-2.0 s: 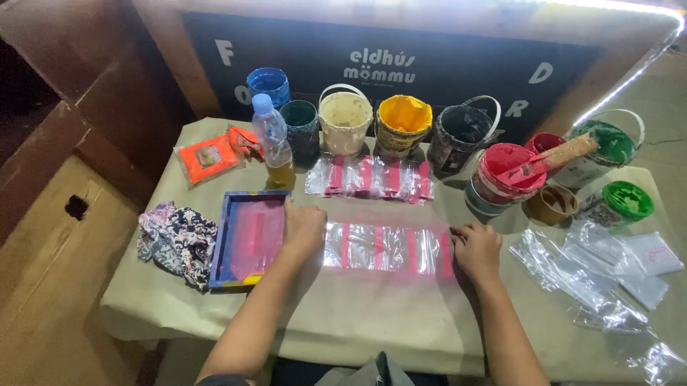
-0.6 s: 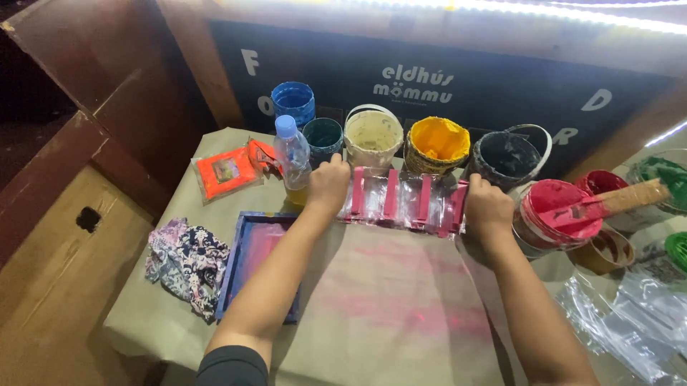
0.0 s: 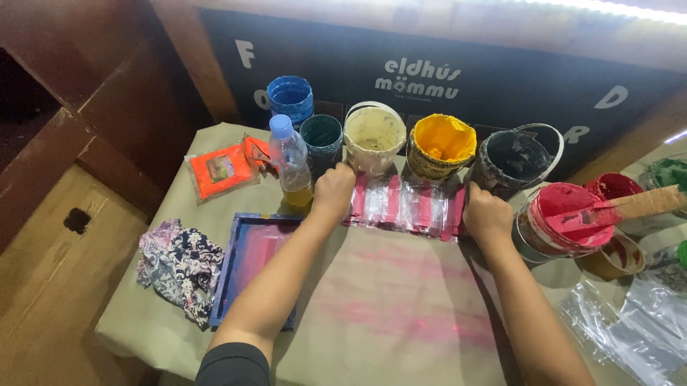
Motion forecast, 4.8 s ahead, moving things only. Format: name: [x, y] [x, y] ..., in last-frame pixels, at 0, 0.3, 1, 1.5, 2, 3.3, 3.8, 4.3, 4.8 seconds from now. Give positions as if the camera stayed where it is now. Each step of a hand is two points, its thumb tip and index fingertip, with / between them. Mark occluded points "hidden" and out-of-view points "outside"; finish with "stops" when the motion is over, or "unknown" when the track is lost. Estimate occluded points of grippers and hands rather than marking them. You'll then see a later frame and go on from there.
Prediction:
dark floral patterned rag: [180, 268] [180, 268] [200, 260] [237, 241] [401, 272] [418, 257] [419, 256] [409, 260] [436, 273]
left hand: [340, 177]/[345, 181] [333, 204]/[339, 207] [183, 285]/[184, 250] [219, 299]/[207, 254] [376, 262]/[377, 223] [373, 256]/[380, 250] [365, 258]/[376, 252] [357, 263]/[361, 263] [379, 274]/[390, 272]
right hand: [476, 203]/[474, 186] [458, 215]/[456, 197] [252, 295]/[236, 288] [250, 293]/[239, 271] [428, 277]/[414, 253] [400, 271]/[384, 255] [397, 273]/[383, 258] [381, 274]/[374, 266] [411, 278]/[402, 277]

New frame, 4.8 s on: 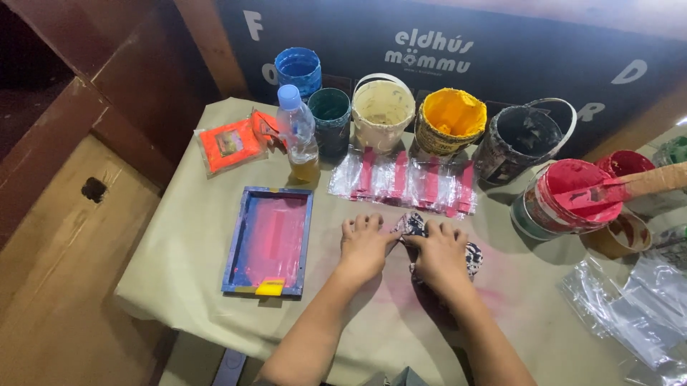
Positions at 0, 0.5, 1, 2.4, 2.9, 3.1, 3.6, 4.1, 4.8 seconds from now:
dark floral patterned rag: [440, 244] [415, 236] [438, 246] [428, 232] [430, 236] [433, 238] [442, 239] [449, 249] [429, 252]
left hand: [385, 243]/[396, 242] [363, 235]/[367, 235] [380, 238]/[397, 232] [360, 222]/[370, 214] [363, 232]/[371, 228] [366, 242]/[376, 237] [373, 235]/[391, 220] [374, 248]/[390, 234] [357, 249]/[366, 240]
right hand: [416, 248]/[407, 247] [386, 247]/[378, 239] [419, 243]/[406, 239] [401, 250]/[403, 242] [385, 251]/[379, 233] [396, 250]/[385, 242] [407, 234]/[398, 226] [406, 245]/[399, 239] [377, 250]/[370, 238]

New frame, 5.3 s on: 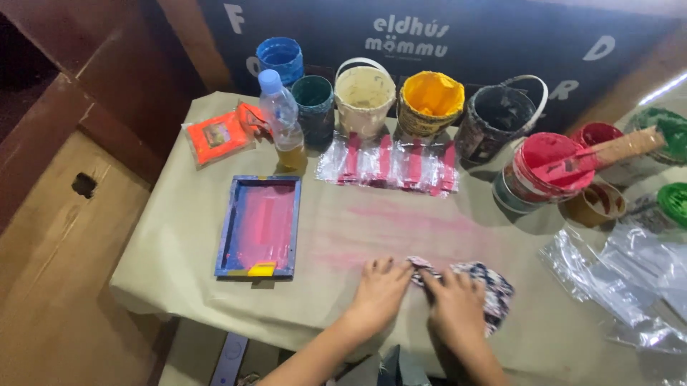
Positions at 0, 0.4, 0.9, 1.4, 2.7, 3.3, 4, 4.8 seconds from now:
dark floral patterned rag: [470, 286] [492, 303] [461, 293] [442, 303] [459, 305] [458, 305] [476, 312] [451, 314]
left hand: [398, 286]/[412, 268] [418, 292]/[431, 270] [384, 292]/[397, 268] [376, 305]/[376, 301] [394, 273]/[403, 263] [378, 296]/[393, 269] [411, 296]/[420, 271] [371, 308]/[379, 281]
right hand: [434, 300]/[422, 271] [451, 298]/[441, 272] [423, 292]/[407, 269] [398, 313]/[390, 297] [430, 290]/[418, 276] [420, 300]/[408, 269] [440, 300]/[430, 275] [396, 308]/[387, 279]

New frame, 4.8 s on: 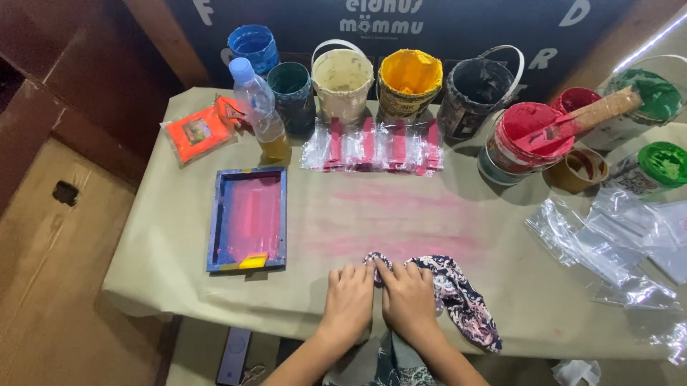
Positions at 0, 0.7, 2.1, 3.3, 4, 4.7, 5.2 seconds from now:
dark floral patterned rag: [442, 287] [493, 285] [454, 287] [504, 286] [522, 290] [421, 263] [412, 267]
left hand: [365, 288]/[370, 262] [420, 264]/[428, 252] [368, 288]/[379, 261] [429, 264]/[431, 262] [449, 260]/[456, 247] [335, 286]/[333, 239] [335, 278]/[337, 264]
right hand: [388, 286]/[377, 259] [455, 271]/[440, 249] [391, 286]/[383, 260] [460, 271]/[444, 245] [478, 271]/[466, 247] [364, 268]/[346, 240] [362, 286]/[341, 258]

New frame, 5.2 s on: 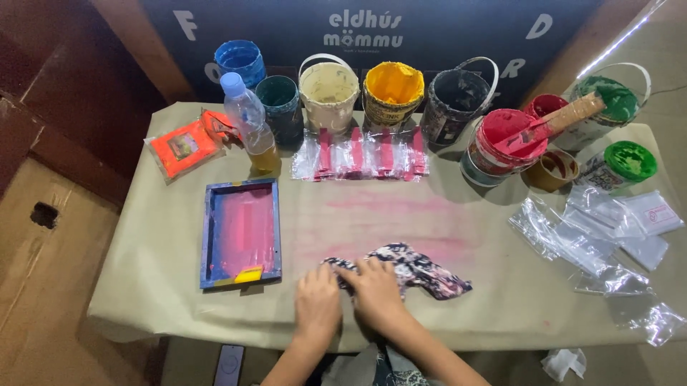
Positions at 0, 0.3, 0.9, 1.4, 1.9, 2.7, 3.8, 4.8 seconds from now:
dark floral patterned rag: [406, 269] [448, 271] [521, 282] [506, 283] [478, 278] [457, 272] [384, 249] [425, 210]
left hand: [330, 286]/[332, 271] [381, 271]/[381, 264] [461, 265]/[457, 253] [430, 265]/[433, 251] [389, 268]/[394, 251] [370, 271]/[376, 246] [315, 279]/[310, 253] [358, 207]/[360, 196]
right hand: [358, 292]/[335, 266] [404, 277]/[382, 251] [482, 273]/[467, 252] [458, 279]/[442, 250] [426, 282]/[407, 252] [406, 282]/[387, 253] [323, 272]/[314, 251] [390, 211]/[369, 199]

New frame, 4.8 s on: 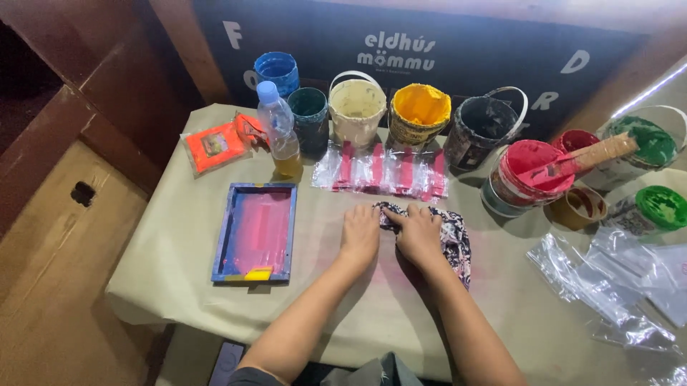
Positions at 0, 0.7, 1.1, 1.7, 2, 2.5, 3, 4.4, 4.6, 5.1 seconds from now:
dark floral patterned rag: [440, 234] [403, 227] [426, 243] [469, 259] [484, 267] [458, 257] [430, 244] [436, 253] [412, 239] [455, 249]
left hand: [372, 222]/[376, 212] [331, 224]/[333, 223] [358, 224]/[360, 226] [418, 230]/[418, 231] [435, 247]/[432, 236] [394, 239]/[391, 231] [355, 230]/[355, 224] [364, 235]/[365, 229] [338, 240]/[340, 237] [381, 259]/[385, 242]
right hand: [404, 230]/[384, 215] [345, 229]/[334, 213] [369, 228]/[363, 212] [425, 240]/[423, 221] [440, 246]/[434, 227] [404, 240]/[396, 223] [365, 232]/[360, 216] [376, 235]/[369, 219] [348, 238]/[340, 230] [401, 245]/[392, 232]

